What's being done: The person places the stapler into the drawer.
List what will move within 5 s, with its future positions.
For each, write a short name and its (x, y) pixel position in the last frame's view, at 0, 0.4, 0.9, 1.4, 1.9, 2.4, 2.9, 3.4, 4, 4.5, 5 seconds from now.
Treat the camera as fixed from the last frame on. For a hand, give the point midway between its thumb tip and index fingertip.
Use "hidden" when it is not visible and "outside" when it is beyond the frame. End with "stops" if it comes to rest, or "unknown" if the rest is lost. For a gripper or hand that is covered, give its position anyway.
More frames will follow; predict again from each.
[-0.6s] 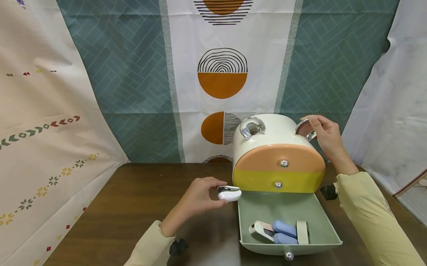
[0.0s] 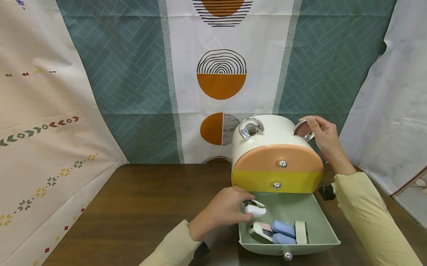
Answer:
small white stapler: (255, 208) (263, 214) (265, 215) (265, 215) (266, 215) (267, 215) (266, 214) (266, 214) (266, 214) (266, 214) (264, 206)
green drawer with silver knob: (286, 224) (286, 224) (286, 224) (286, 224) (286, 224) (286, 224) (286, 224) (286, 224) (285, 223) (285, 223) (283, 215)
left hand: (251, 208) (258, 217) (257, 217) (256, 217) (258, 218) (261, 215) (268, 226) (283, 257) outside (287, 263) (282, 252)

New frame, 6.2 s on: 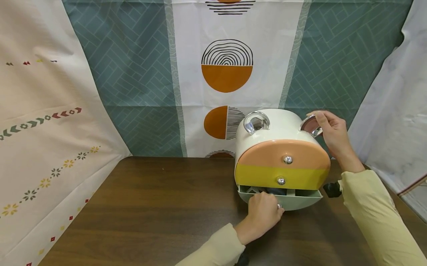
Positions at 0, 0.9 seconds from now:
left hand: (277, 213) (274, 201)

